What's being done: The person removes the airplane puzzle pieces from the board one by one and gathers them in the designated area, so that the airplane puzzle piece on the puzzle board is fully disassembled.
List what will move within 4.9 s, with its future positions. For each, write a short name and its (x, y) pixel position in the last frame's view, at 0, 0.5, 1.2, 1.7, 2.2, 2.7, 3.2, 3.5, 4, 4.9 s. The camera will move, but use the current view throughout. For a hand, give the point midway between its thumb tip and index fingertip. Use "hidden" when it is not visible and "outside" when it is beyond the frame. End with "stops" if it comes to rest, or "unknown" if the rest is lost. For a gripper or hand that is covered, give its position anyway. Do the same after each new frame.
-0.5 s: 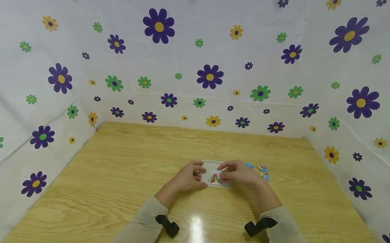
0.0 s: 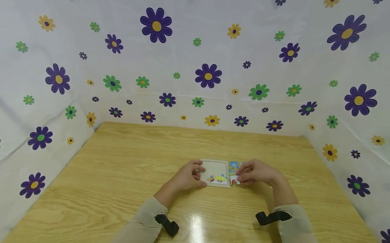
white puzzle piece with red and yellow pattern: (215, 180) (215, 180) (215, 180) (214, 180) (218, 176) (224, 178) (244, 179) (251, 181) (250, 184) (250, 185)
right hand: (236, 175) (235, 179) (222, 174) (217, 176) (222, 173) (228, 173) (246, 174) (252, 176) (252, 179) (222, 171)

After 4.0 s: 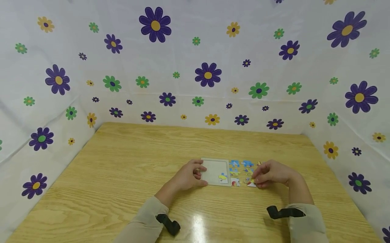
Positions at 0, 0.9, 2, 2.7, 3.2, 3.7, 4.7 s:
white puzzle piece with yellow and blue pattern: (223, 178) (222, 178) (228, 176) (242, 174) (254, 176) (263, 181) (265, 183)
right hand: (253, 178) (223, 170) (229, 172) (244, 172) (255, 173) (262, 177) (266, 181)

